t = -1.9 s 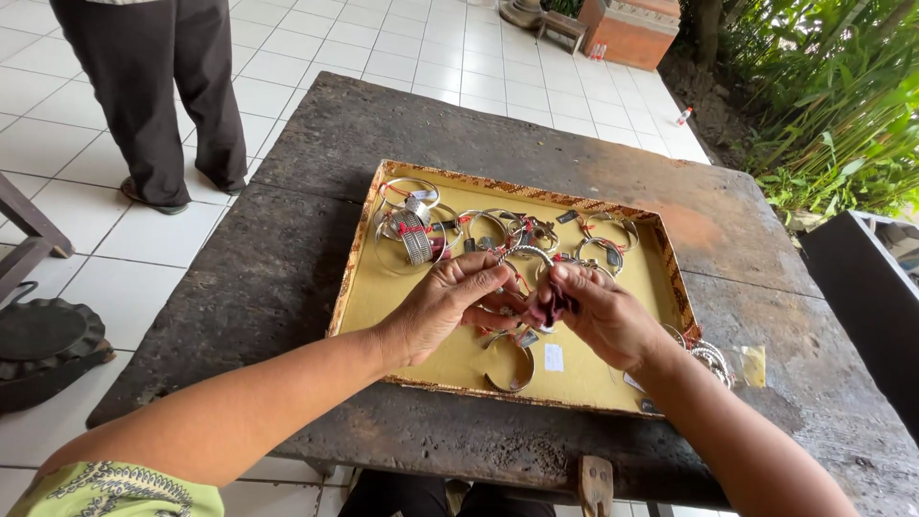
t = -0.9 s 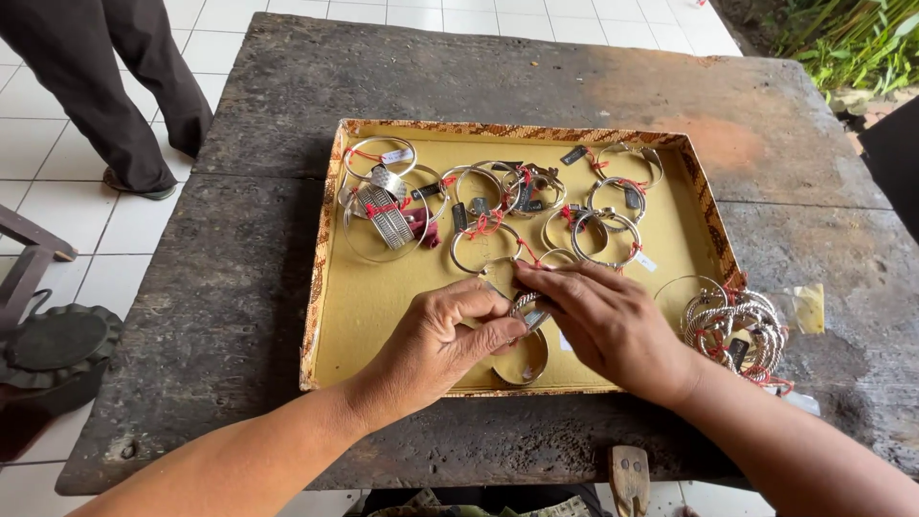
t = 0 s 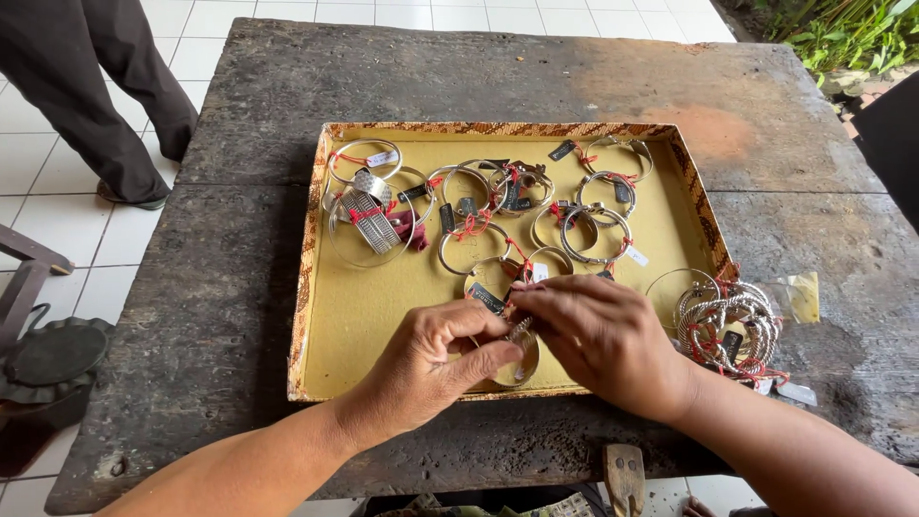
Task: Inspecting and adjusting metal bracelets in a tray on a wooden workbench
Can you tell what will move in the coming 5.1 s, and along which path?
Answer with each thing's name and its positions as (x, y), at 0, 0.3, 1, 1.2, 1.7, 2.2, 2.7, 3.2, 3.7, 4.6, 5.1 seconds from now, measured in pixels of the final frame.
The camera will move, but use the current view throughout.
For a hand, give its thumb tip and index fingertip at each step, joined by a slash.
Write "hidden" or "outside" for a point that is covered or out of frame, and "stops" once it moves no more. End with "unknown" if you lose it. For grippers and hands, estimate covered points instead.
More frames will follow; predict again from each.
twisted silver bracelet with tags: (520, 330) (519, 317) (526, 331) (513, 351) (513, 351) (532, 334) (528, 333) (520, 326) (523, 335) (525, 330) (526, 328)
maroon polishing cloth: hidden (531, 317) (518, 307) (518, 305) (518, 301) (518, 296) (516, 302) (514, 300) (514, 289) (518, 285) (516, 295)
left hand: (518, 352)/(517, 351) (518, 344)/(506, 353) (532, 362)/(510, 370) (527, 363)/(520, 358) (528, 355)/(521, 366) (532, 366)/(520, 369) (530, 362)/(517, 365) (525, 358)/(512, 357) (528, 369)/(512, 372) (530, 367)/(511, 368) (529, 363)/(528, 364)
right hand: (532, 323)/(518, 295) (522, 313)/(504, 288) (523, 306)/(499, 285) (527, 348)/(495, 316) (530, 343)/(496, 324) (533, 309)/(505, 286) (517, 311)/(497, 285) (531, 303)/(497, 289) (525, 309)/(504, 298) (525, 308)/(502, 290) (528, 307)/(497, 294)

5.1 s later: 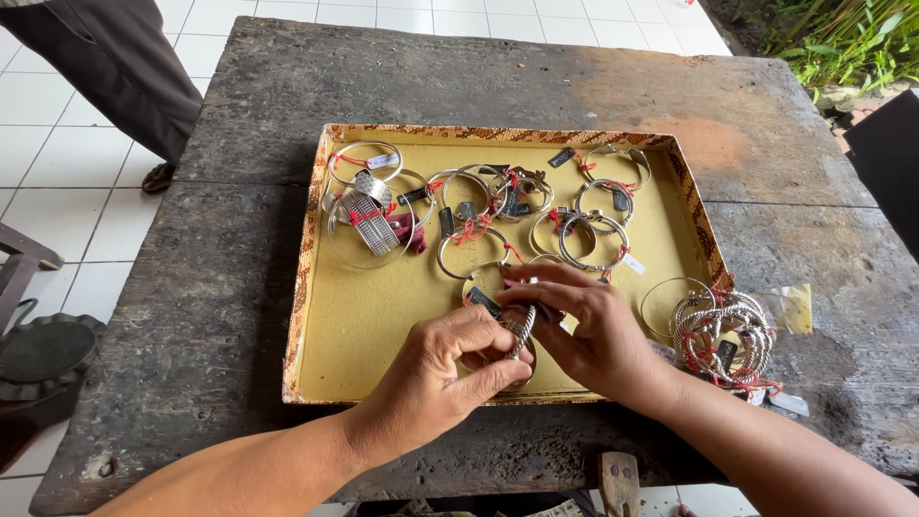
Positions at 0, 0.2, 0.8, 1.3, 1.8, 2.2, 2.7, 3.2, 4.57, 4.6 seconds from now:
twisted silver bracelet with tags: (524, 332) (508, 335) (502, 346) (508, 311) (521, 305) (544, 275) (544, 299) (539, 315) (526, 318) (526, 318)
maroon polishing cloth: (515, 299) (515, 294) (515, 280) (514, 268) (528, 260) (556, 270) hidden hidden hidden hidden
left hand: (527, 367)/(526, 368) (518, 345)/(512, 355) (516, 334)/(514, 350) (511, 321)/(512, 327) (538, 308)/(532, 314) (547, 286)/(543, 296) (557, 305)/(549, 314) (556, 305)/(548, 319) (537, 295)/(536, 318) (537, 295)/(536, 318)
right hand: (527, 311)/(497, 297) (518, 332)/(496, 303) (515, 320)/(493, 293) (512, 299)/(502, 287) (530, 280)/(517, 271) (538, 271)/(533, 254) (549, 270)/(535, 266) (545, 283)/(529, 280) (541, 299)/(524, 269) (541, 300)/(524, 268)

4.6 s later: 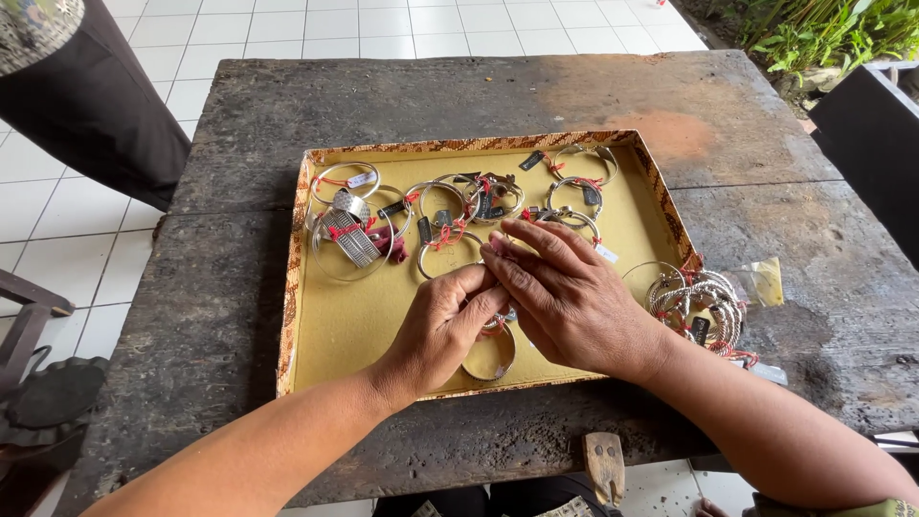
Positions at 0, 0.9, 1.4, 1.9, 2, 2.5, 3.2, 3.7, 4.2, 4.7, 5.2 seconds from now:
twisted silver bracelet with tags: (498, 309) (514, 278) (502, 269) (488, 265) (487, 265) (484, 254) (509, 255) (497, 254) (507, 282) (506, 273) (502, 274)
maroon polishing cloth: hidden (526, 266) (519, 262) (523, 252) (523, 255) (535, 246) (527, 256) (533, 242) (530, 235) (523, 265) (550, 241)
left hand: (508, 287)/(511, 310) (519, 291)/(511, 311) (498, 264)/(504, 287) (492, 277)/(504, 271) (496, 276)/(504, 271) (467, 256)/(489, 251) (493, 268)/(502, 250) (479, 256)/(487, 255) (499, 270)/(508, 277) (494, 267)/(505, 265) (476, 257)/(496, 260)
right hand: (509, 290)/(488, 261) (519, 263)/(504, 256) (521, 255)/(515, 256) (529, 241)/(504, 220) (530, 243)/(503, 220) (541, 226)/(509, 223) (524, 245)/(520, 242) (532, 224)/(517, 221) (515, 258)/(514, 240) (520, 247)/(518, 247) (547, 206)/(534, 222)

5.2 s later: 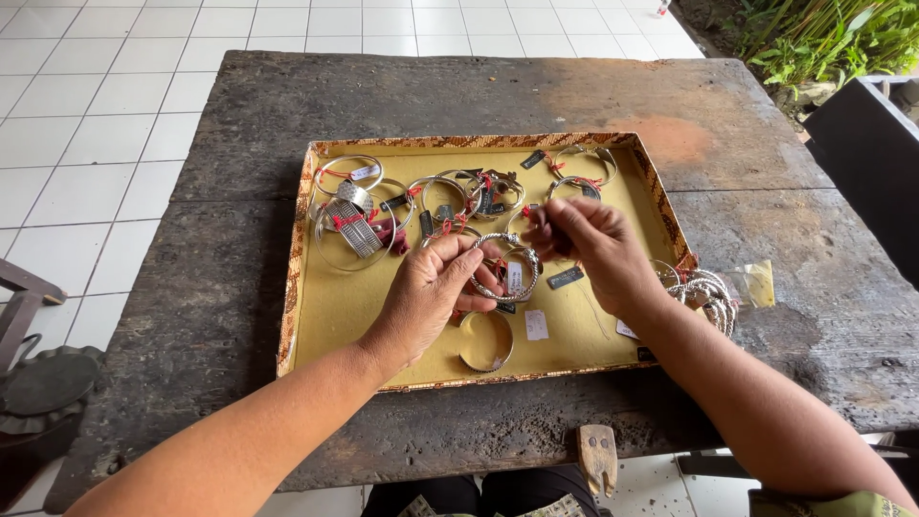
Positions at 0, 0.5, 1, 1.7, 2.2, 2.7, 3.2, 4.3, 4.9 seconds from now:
twisted silver bracelet with tags: (504, 267) (509, 270) (508, 268) (513, 276) (510, 282) (507, 288) (508, 283) (504, 269) (507, 268)
maroon polishing cloth: (551, 237) (544, 251) (539, 252) (530, 265) (521, 272) (517, 279) (522, 278) (535, 241) (520, 264)
left hand: (480, 250)/(498, 254) (499, 266)/(507, 265) (492, 255)/(506, 259) (499, 265)/(506, 277) (499, 265)/(501, 275) (503, 270)/(506, 282) (501, 267)/(504, 279) (495, 257)/(496, 271) (491, 255)/(493, 272)
right hand: (550, 202)/(537, 218) (517, 252)/(517, 244) (529, 221)/(515, 252) (523, 238)/(521, 274) (514, 257)/(507, 286) (517, 257)/(491, 222) (518, 251)/(500, 272) (545, 213)/(522, 205) (507, 253)/(500, 255)

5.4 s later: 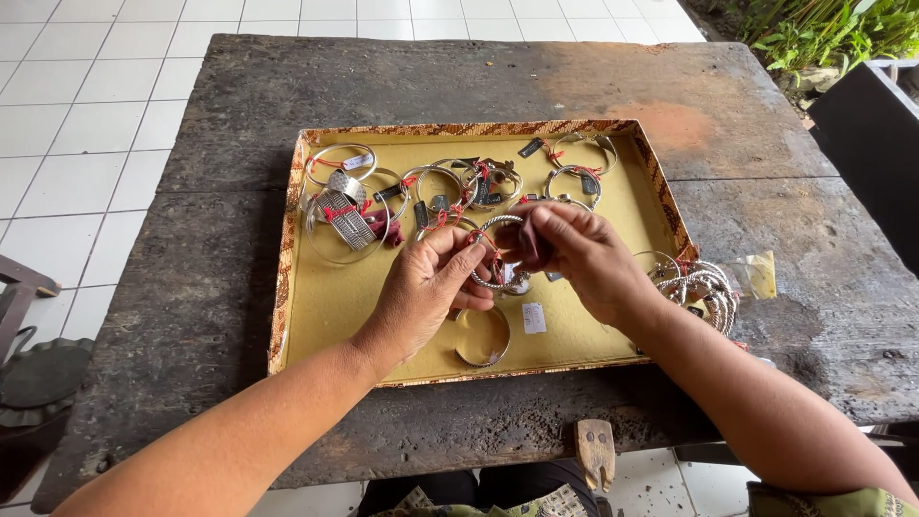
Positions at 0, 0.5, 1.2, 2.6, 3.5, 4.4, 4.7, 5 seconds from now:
twisted silver bracelet with tags: (500, 253) (502, 254) (501, 266) (503, 266) (498, 265) (497, 282) (503, 275) (514, 276)
maroon polishing cloth: (533, 244) (526, 261) (520, 257) (522, 263) (516, 275) (498, 286) (504, 275) (517, 272)
left hand: (481, 243)/(491, 256) (484, 246)/(492, 254) (492, 259)/(496, 244) (504, 269)/(499, 262) (493, 263)/(495, 254) (490, 274)/(484, 230) (503, 266)/(503, 246) (498, 259)/(498, 264)
right hand: (529, 210)/(503, 209) (514, 234)/(509, 255) (508, 257)/(497, 225) (507, 264)/(496, 247) (521, 258)/(490, 246) (502, 265)/(475, 241) (515, 266)/(513, 247) (516, 255)/(512, 242)

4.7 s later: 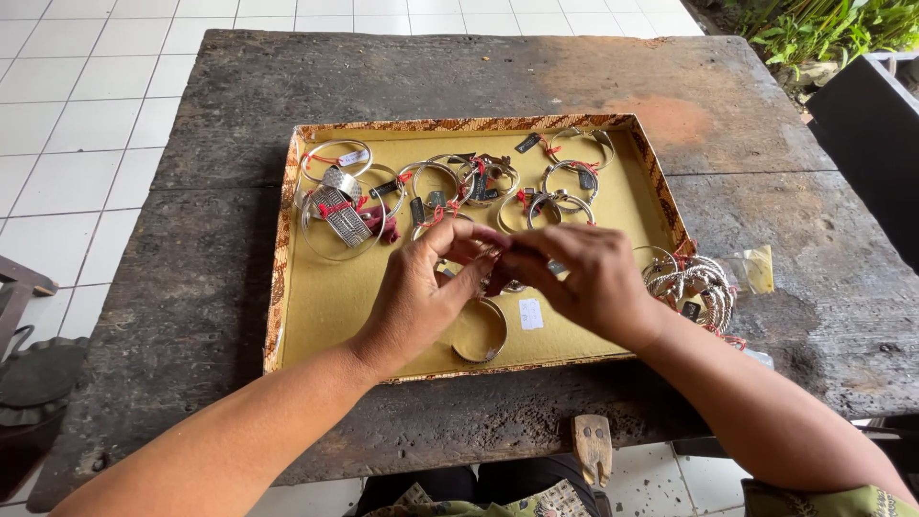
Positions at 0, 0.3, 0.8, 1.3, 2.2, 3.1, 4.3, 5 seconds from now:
maroon polishing cloth: (501, 270) (514, 267) (521, 269) (525, 274) (520, 261) (506, 300) (517, 300) (524, 279)
left hand: (500, 260)/(500, 241) (495, 253)/(495, 259) (481, 242)/(481, 249) (492, 263)/(488, 261) (489, 249)/(486, 251) (502, 263)/(492, 269) (505, 269)/(505, 267) (501, 271)/(500, 279)
right hand: (512, 260)/(510, 241) (513, 249)/(509, 237) (519, 244)/(511, 275) (524, 267)/(522, 271) (509, 254)/(515, 251) (498, 292)/(501, 297) (513, 284)/(514, 308) (511, 282)/(517, 284)

